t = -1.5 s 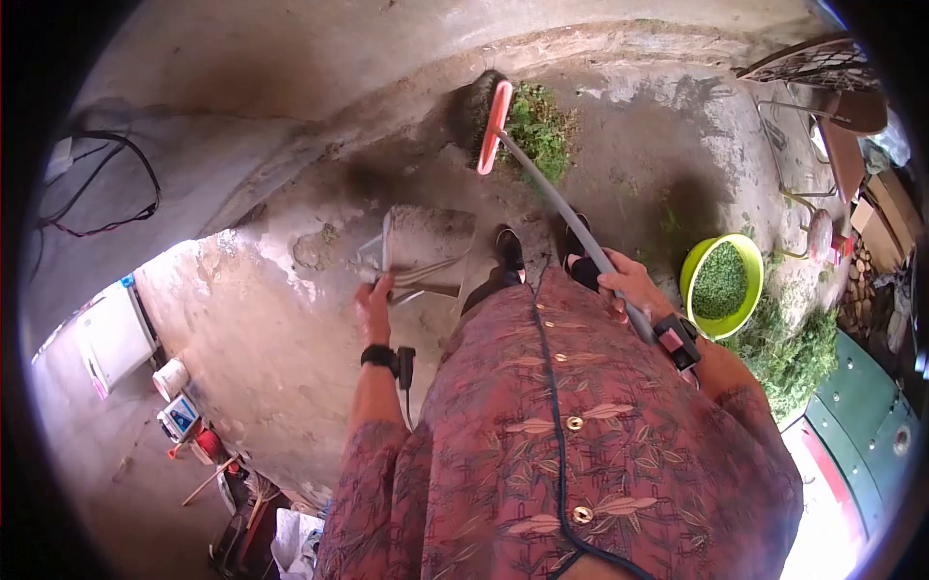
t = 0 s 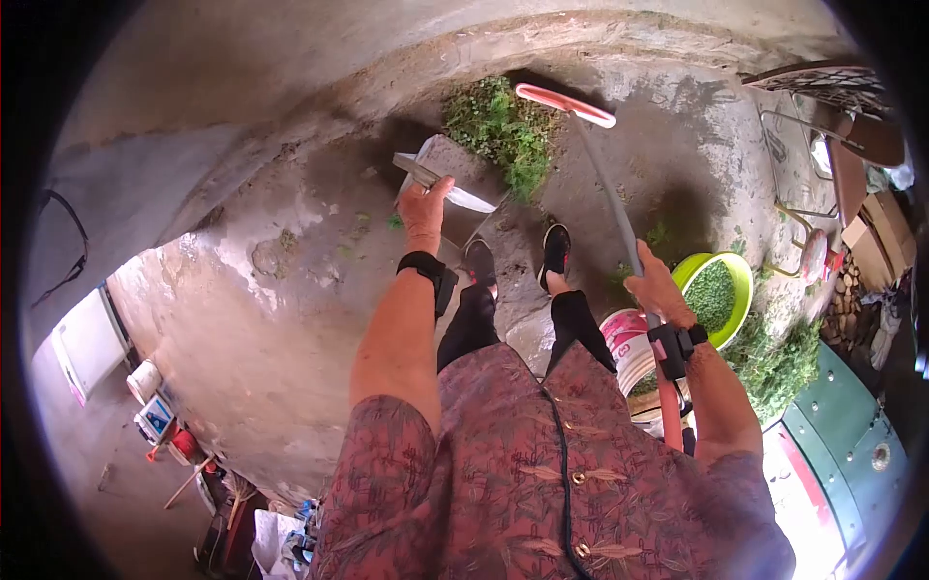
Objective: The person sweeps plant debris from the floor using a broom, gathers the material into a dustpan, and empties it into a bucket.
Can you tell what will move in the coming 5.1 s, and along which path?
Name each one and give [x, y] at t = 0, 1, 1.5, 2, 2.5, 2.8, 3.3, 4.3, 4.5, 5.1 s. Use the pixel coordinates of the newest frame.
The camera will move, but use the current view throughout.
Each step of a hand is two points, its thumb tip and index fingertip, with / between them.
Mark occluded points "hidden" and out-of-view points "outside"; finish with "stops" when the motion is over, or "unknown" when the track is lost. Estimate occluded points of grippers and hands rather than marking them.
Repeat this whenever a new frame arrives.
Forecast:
broom with pink head and gray handle: [613, 200] [556, 208] [597, 189] [520, 226] [498, 190] [500, 155] [536, 152] [608, 200] [592, 238] [585, 214]
long-handled metal dustpan: [453, 181] [434, 186] [434, 179] [431, 175] [432, 192] [423, 191] [427, 183] [434, 179] [432, 174] [425, 182]
pile of green plant debris: [501, 128] [489, 150] [490, 141] [482, 138] [462, 150] [449, 151] [465, 150] stops
left hand: [455, 177]/[441, 195] [461, 186]/[445, 200] [464, 186]/[446, 196] [464, 176]/[448, 184] [461, 201]/[449, 215] [453, 196]/[440, 211] [451, 190]/[436, 211] [454, 188]/[434, 196] [451, 187]/[431, 193] [442, 194]/[425, 200]
right hand: [633, 279]/[642, 245] [620, 290]/[615, 249] [639, 286]/[642, 236] [606, 352]/[592, 297] [638, 272]/[598, 224] [611, 194]/[570, 163] [667, 240]/[637, 190] [665, 341]/[674, 290] [622, 343]/[625, 301] [624, 339]/[631, 296]

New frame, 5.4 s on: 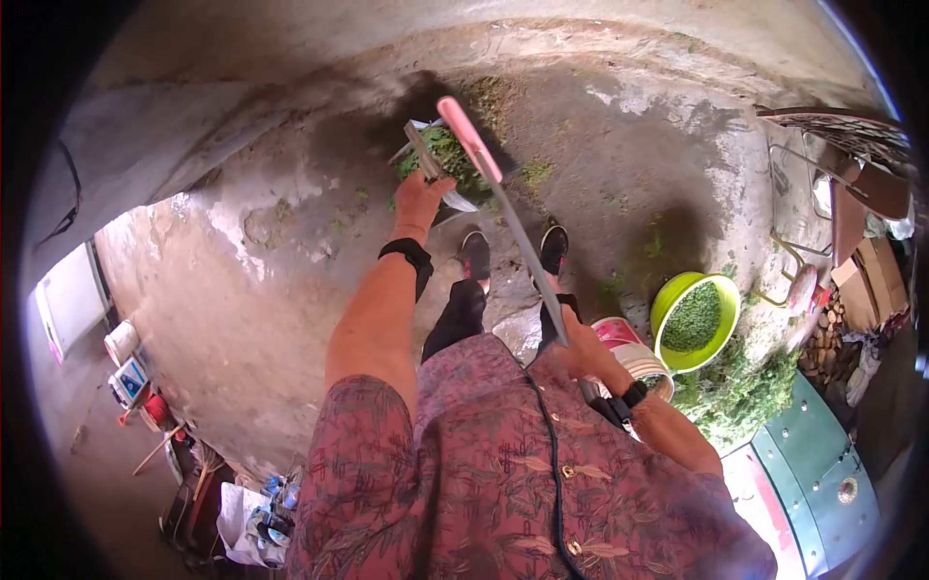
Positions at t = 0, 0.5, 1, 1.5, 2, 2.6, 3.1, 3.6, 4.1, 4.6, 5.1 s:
broom with pink head and gray handle: [521, 239] [546, 246] [497, 176] [525, 190] [541, 146] [594, 170] [520, 232] [505, 195] [528, 214] [519, 239] [510, 274]
long-handled metal dustpan: [436, 170] [429, 181] [420, 195] [420, 204] [425, 202] [419, 191] [414, 192] [410, 197] [410, 196] [410, 210] [400, 233]
pile of green plant debris: [453, 157] [446, 162] [440, 160] [435, 184] [435, 187] [430, 167] [427, 173] [430, 175] [433, 174] [425, 197] [416, 213]
left hand: [453, 182]/[436, 182] [439, 211]/[417, 216] [436, 215]/[417, 237] [431, 225]/[412, 245] [434, 224]/[414, 241] [446, 202]/[425, 215] [430, 196]/[410, 206] [425, 206]/[408, 220] [432, 205]/[412, 219] [417, 240]/[404, 251] [390, 290]/[391, 295]
right hand: [561, 339]/[561, 299] [599, 395]/[605, 352] [589, 256]/[573, 214] [620, 267]/[602, 230] [637, 220]/[616, 185] [649, 275]/[644, 226] [603, 349]/[592, 295] [576, 277]/[562, 233] [590, 309]/[582, 254] [601, 360]/[591, 302] [600, 392]/[584, 360]

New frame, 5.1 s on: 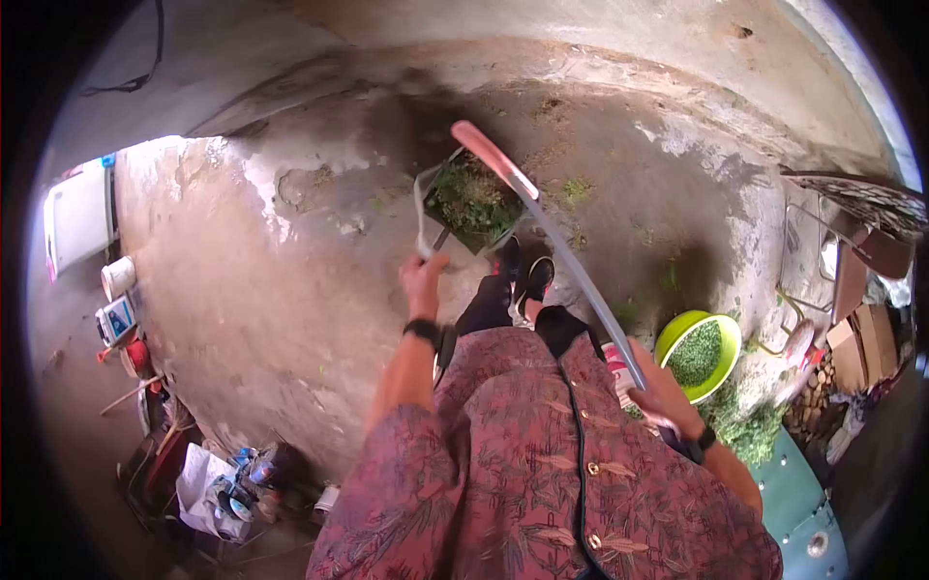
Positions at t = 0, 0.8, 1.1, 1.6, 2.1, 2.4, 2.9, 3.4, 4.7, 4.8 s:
broom with pink head and gray handle: [569, 257] [468, 265] [513, 275] [556, 264] [488, 301] [489, 289] [474, 251] [460, 266] [554, 341] [586, 350]
long-handled metal dustpan: [464, 207] [376, 295] [357, 308] [390, 242] [414, 224] [419, 223] [411, 228] [403, 236] stops
pile of green plant debris: [473, 197] [381, 280] [361, 301] [395, 235] [423, 217] [431, 216] [418, 222] [410, 229] [405, 238] [408, 237]
left hand: [444, 257]/[441, 264] [328, 390]/[327, 387] [309, 374]/[313, 373] [367, 280]/[373, 276] [414, 246]/[396, 248] [419, 249]/[398, 244] [395, 250]/[387, 254] [381, 262]/[377, 271] [368, 273]/[357, 268] [373, 266]/[360, 258]
right hand: [631, 376]/[624, 342] [500, 321]/[492, 306] [543, 359]/[537, 331] [555, 371]/[573, 331] [519, 421]/[527, 376] [500, 369]/[504, 326] [495, 345]/[502, 306] [510, 392]/[512, 342] [532, 436]/[559, 404] [554, 426]/[581, 397]

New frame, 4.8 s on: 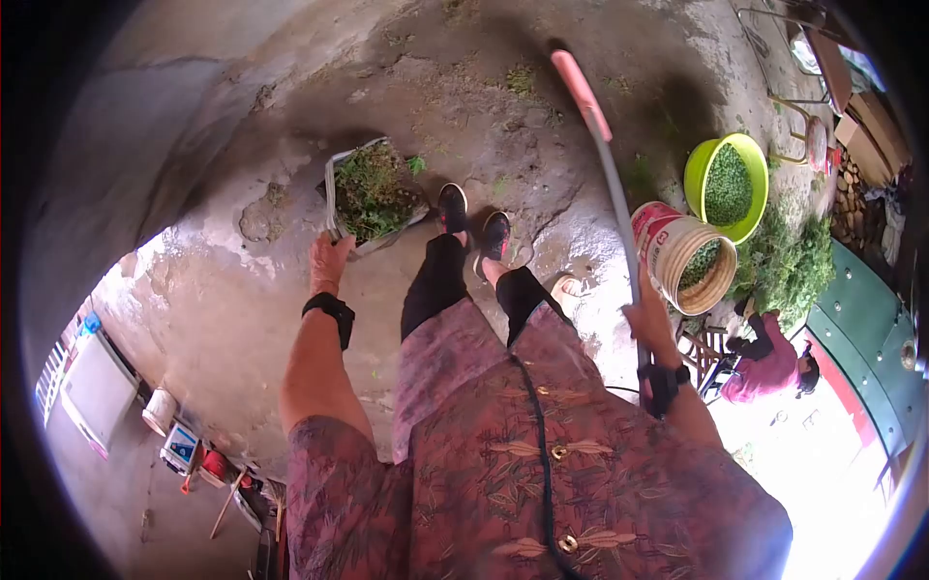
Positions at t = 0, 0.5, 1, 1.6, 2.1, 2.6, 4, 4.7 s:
broom with pink head and gray handle: [621, 206] [560, 278] [479, 280] [519, 262] [487, 278] [468, 279] [397, 291] [500, 284]
long-handled metal dustpan: [369, 196] [367, 192] [365, 198] [364, 196] [358, 198] [352, 202] [351, 237] [359, 222]
pile of green plant debris: [373, 190] [377, 185] [375, 189] [376, 186] [372, 186] [368, 186] [359, 231] [371, 193]
left hand: [352, 237]/[337, 238] [356, 212]/[335, 214] [358, 211]/[338, 216] [359, 210]/[336, 214] [360, 211]/[339, 213] [359, 219]/[343, 220] [349, 269]/[340, 262] [314, 316]/[312, 308]
right hand: [629, 307]/[642, 262] [576, 400]/[589, 354] [516, 417]/[529, 369] [544, 368]/[556, 319] [506, 368]/[522, 326] [488, 378]/[497, 331] [470, 378]/[458, 334] [532, 447]/[550, 397]

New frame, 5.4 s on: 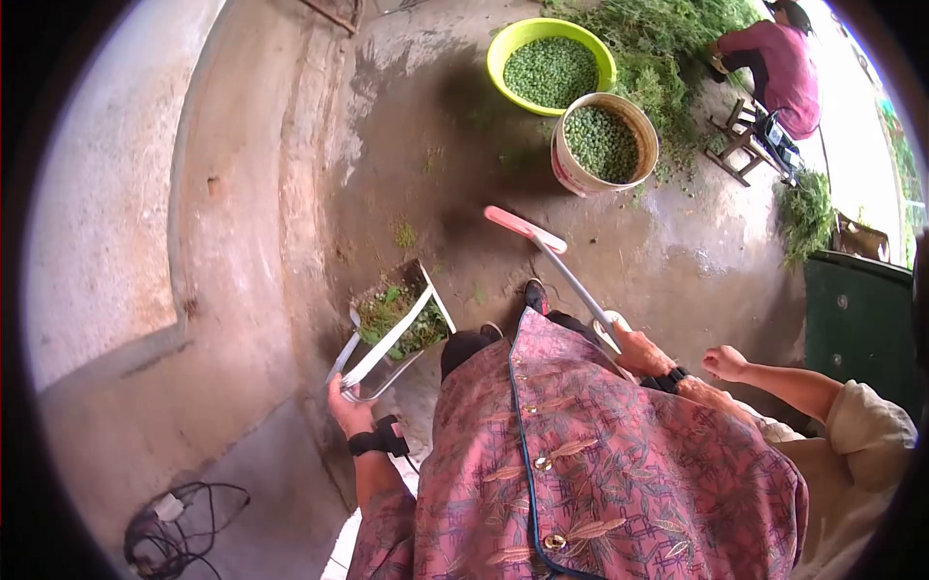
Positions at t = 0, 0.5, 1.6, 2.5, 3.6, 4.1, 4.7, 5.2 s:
broom with pink head and gray handle: [578, 287] [637, 295] [702, 162] [602, 211] [601, 242] [686, 264] [703, 155] [648, 95]
long-handled metal dustpan: [396, 323] [401, 209] outside outside outside [396, 117] [403, 183] [393, 212]
pile of green plant debris: [398, 316] [404, 213] outside outside hidden hidden hidden hidden
left hand: [334, 375]/[338, 373] [347, 214]/[348, 218] outside outside outside [347, 58]/[343, 70] [319, 160]/[322, 173] [336, 222]/[341, 233]
right hand: [707, 362]/[708, 368] [635, 359]/[642, 353] [725, 202]/[722, 213] [561, 218]/[557, 222] [574, 275]/[571, 282] [649, 301]/[663, 294] [700, 160]/[703, 168] [665, 146]/[669, 139]

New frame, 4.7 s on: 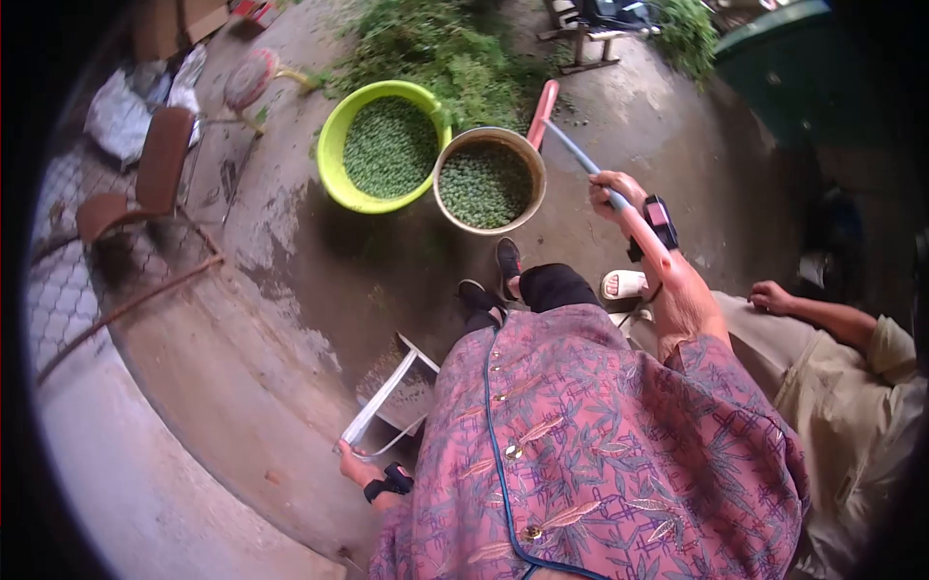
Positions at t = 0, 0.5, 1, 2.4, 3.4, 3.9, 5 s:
broom with pink head and gray handle: [591, 167] [498, 163] [454, 320] [520, 436] [480, 476] [402, 452] [527, 512]
long-handled metal dustpan: [398, 391] [414, 414] [509, 451] [584, 460] [559, 482] [559, 488] [588, 485]
left hand: [338, 441]/[349, 442] [392, 459]/[401, 459] [501, 497]/[514, 495] [610, 484]/[617, 477] [608, 495]/[612, 489] [602, 506]/[605, 500] [619, 489]/[620, 484]
right hand: [592, 176]/[600, 181] [560, 226]/[552, 194] [562, 324]/[530, 295] [534, 419]/[533, 416] [487, 471]/[487, 466] [420, 440]/[419, 432] [525, 506]/[524, 498]

